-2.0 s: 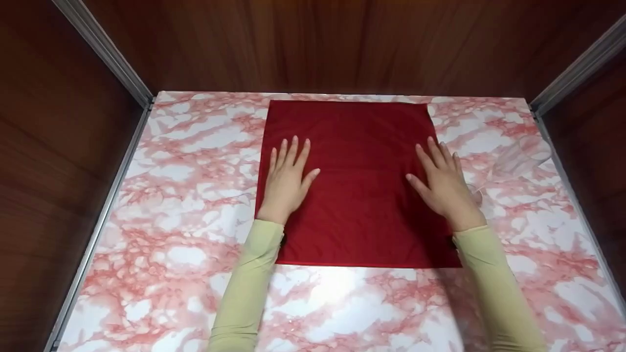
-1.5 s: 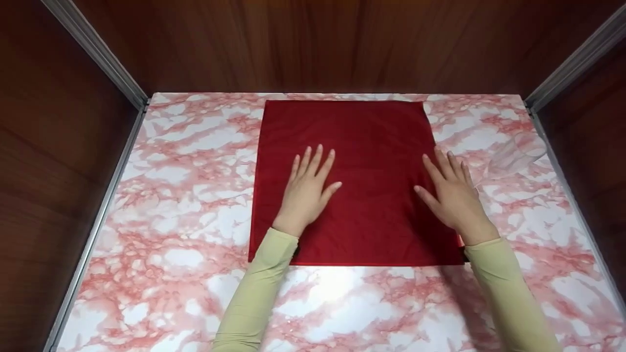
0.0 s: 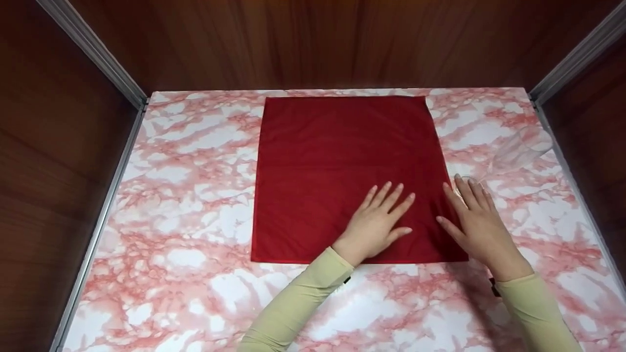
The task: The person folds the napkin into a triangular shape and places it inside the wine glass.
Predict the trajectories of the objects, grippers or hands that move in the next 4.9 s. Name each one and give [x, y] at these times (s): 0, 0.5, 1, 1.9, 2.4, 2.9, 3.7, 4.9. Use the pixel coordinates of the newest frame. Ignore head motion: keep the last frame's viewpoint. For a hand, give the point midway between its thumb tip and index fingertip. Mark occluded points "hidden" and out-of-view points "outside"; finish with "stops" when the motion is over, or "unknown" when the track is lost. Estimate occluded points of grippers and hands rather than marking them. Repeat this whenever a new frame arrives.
left hand: [417, 209] [432, 224] [442, 240] [441, 248] unknown
right hand: [446, 200] [454, 211] [456, 223] [448, 234] [443, 242] [443, 241] [450, 235] [453, 234]

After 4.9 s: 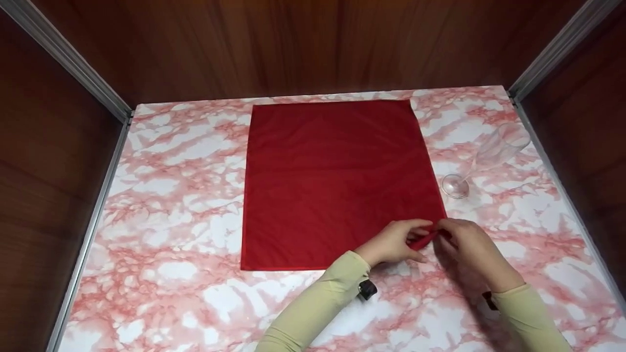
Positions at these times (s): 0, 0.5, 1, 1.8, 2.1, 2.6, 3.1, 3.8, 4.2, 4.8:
red satin napkin: [339, 180] [339, 180] [339, 181] [335, 180] [334, 181] [334, 182] [332, 182] [323, 184] stops
left hand: [433, 238] [425, 232] [421, 229] [407, 220] [395, 216] [392, 204] [366, 189] [339, 177] [330, 168] [326, 162]
right hand: [442, 231] [438, 225] [436, 220] [428, 215] [428, 208] [418, 199] [415, 187] [407, 190] [393, 180] [359, 161]

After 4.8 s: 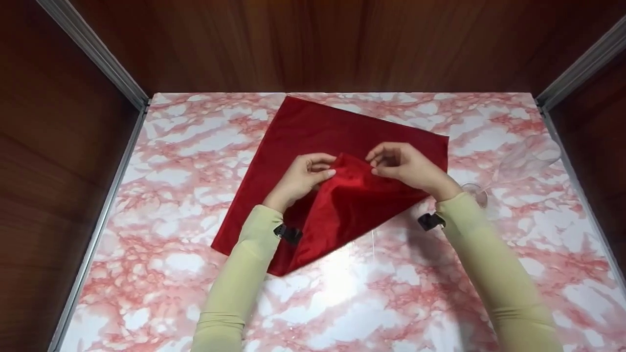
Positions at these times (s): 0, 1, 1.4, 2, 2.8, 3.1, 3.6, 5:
red satin napkin: [333, 183] [325, 174] [324, 171] [323, 167] [324, 168] [328, 171] [328, 183] [320, 171]
left hand: [341, 164] [319, 142] [308, 126] [302, 121] [295, 130] [298, 139] [304, 152] [298, 119]
right hand: [375, 164] [353, 123] [343, 107] [346, 111] [372, 130] [378, 139] [382, 157] [347, 118]

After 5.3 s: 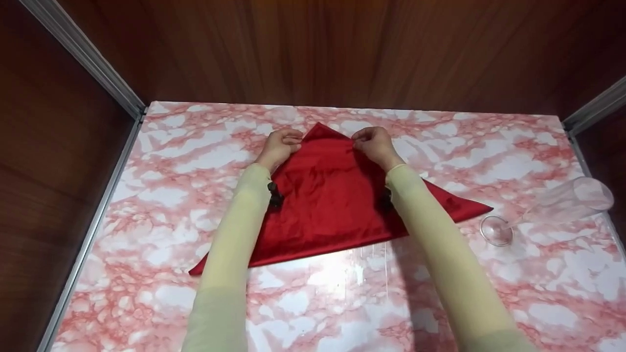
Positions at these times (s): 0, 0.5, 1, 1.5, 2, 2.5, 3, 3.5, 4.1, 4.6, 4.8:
red satin napkin: [329, 195] [329, 194] [329, 192] [329, 192] [330, 193] [330, 193] [325, 197] [327, 202] [329, 206] [340, 201] [341, 199]
left hand: [307, 138] [308, 137] [307, 134] [302, 138] [303, 139] [296, 145] [274, 168] [270, 182] [273, 190] [281, 173] [282, 172]
right hand: [359, 140] [360, 135] [364, 130] [367, 136] [371, 139] [379, 145] [397, 157] [406, 165] [409, 169] [422, 176] [420, 177]

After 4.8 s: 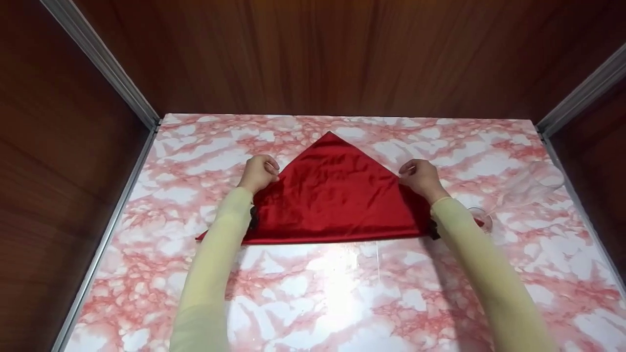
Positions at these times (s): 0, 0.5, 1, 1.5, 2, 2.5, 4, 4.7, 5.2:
left hand: [282, 171] [288, 175] [316, 202] [341, 232] [351, 250] [346, 250] [263, 232] [332, 249] [324, 246]
right hand: [407, 174] [398, 176] [367, 203] [352, 228] unknown

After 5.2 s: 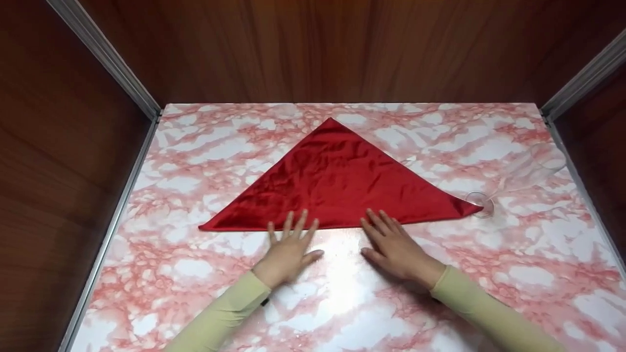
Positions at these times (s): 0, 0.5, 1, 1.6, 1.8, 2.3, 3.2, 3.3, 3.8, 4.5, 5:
left hand: [326, 232] [268, 222] unknown
right hand: [368, 232] [424, 220] [443, 220] [444, 219] [444, 218] [429, 219] [316, 225] [309, 224] [288, 220] [288, 215] [299, 221]

